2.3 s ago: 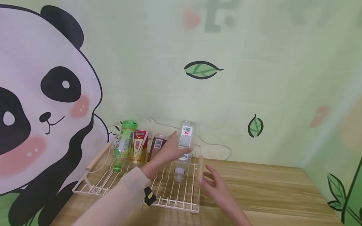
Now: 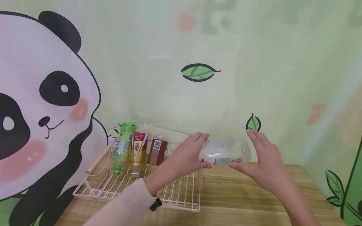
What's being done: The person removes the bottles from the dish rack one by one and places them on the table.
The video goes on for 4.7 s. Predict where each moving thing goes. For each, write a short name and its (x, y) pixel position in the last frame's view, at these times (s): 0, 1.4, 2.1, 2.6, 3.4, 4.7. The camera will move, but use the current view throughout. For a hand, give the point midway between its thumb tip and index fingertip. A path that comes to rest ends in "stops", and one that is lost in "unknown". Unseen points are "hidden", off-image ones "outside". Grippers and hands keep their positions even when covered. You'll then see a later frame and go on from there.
clear bottle with white label: (218, 153) (217, 169) (217, 172) (214, 174) (213, 173) (288, 150)
left hand: (207, 147) (213, 164) (207, 167) (204, 169) (206, 168) (158, 133)
right hand: (232, 144) (213, 167) (212, 168) (209, 169) (210, 168) (280, 146)

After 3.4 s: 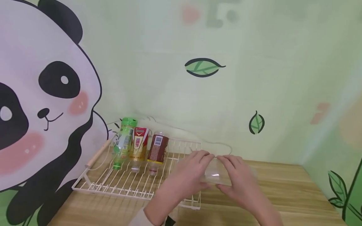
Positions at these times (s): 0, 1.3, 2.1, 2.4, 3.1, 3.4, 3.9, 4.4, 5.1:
clear bottle with white label: (215, 171) (289, 149) (314, 163) (314, 165) (315, 164) (315, 164) stops
brown-labeled bottle: (157, 151) (157, 151) (160, 149) (159, 149) (161, 151) (162, 151) (162, 151) (164, 144) (183, 145)
left hand: (208, 166) (159, 130) (161, 141) (160, 144) (160, 145) (160, 148) (161, 151) (163, 142) (180, 145)
right hand: (212, 166) (283, 146) (305, 161) (306, 165) (304, 165) (301, 167) (300, 182) (276, 171) (236, 149)

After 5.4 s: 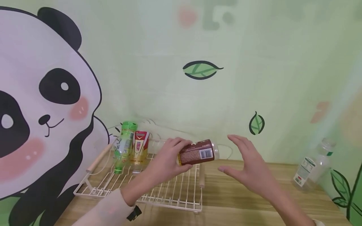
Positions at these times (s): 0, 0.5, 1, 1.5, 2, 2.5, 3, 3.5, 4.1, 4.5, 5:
brown-labeled bottle: (192, 153) (200, 164) (201, 165) (205, 167) (225, 158) (246, 146) (272, 144) (289, 142) (290, 155) (290, 162) (285, 170)
left hand: (189, 152) (197, 159) (198, 161) (200, 160) (176, 146) (151, 135) (143, 136) (141, 140) (142, 142) stops
right hand: (217, 149) (202, 160) (201, 162) (205, 163) (222, 155) (242, 144) (262, 144) (280, 140) (280, 152) (280, 158) (276, 165)

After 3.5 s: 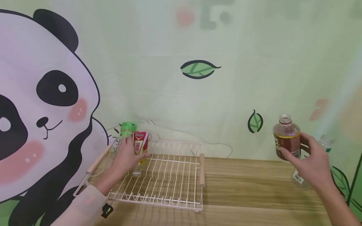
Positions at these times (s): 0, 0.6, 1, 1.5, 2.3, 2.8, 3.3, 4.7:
brown-labeled bottle: (287, 139) (291, 153) (290, 159) (282, 168) (277, 167) (273, 167) (275, 171) (275, 171)
red and yellow labeled bottle: (140, 149) (141, 149) (141, 149) (141, 149) (143, 148) (145, 148) (150, 145) (195, 164)
left hand: (141, 141) (141, 143) (141, 144) (141, 144) (144, 147) (146, 148) (152, 145) (192, 159)
right hand: (279, 138) (279, 150) (279, 156) (276, 163) (275, 163) (273, 171) (266, 174) (201, 160)

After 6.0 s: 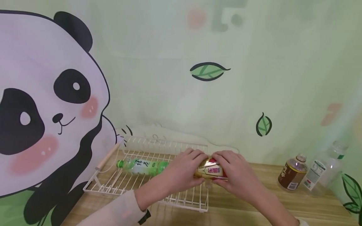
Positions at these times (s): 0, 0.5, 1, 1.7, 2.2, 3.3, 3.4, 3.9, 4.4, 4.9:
red and yellow labeled bottle: (209, 168) (211, 167) (219, 158) (252, 144) (269, 140) (271, 165) (270, 166) (269, 170) stops
left hand: (203, 164) (206, 163) (205, 154) (178, 142) (160, 146) (145, 158) (145, 159) (143, 162) stops
right hand: (207, 165) (211, 164) (222, 157) (249, 144) (261, 143) (262, 167) (263, 167) (262, 169) stops

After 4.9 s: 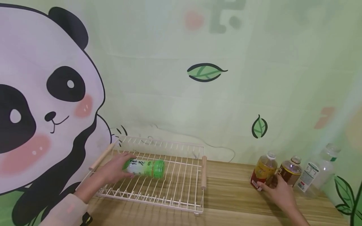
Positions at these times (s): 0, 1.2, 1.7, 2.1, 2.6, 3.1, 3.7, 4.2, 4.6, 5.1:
green bottle: (140, 166) (170, 164) (188, 173) (196, 179) (201, 180) (202, 180) (218, 169) (232, 160) (235, 160) (235, 164)
left hand: (138, 162) (165, 161) (182, 166) (193, 172) (199, 174) (200, 175) (182, 166) (177, 192) (178, 204) (178, 207)
right hand: (256, 173) (242, 174) (218, 170) (202, 172) (200, 175) (201, 175) (216, 166) (227, 155) (230, 156) (230, 160)

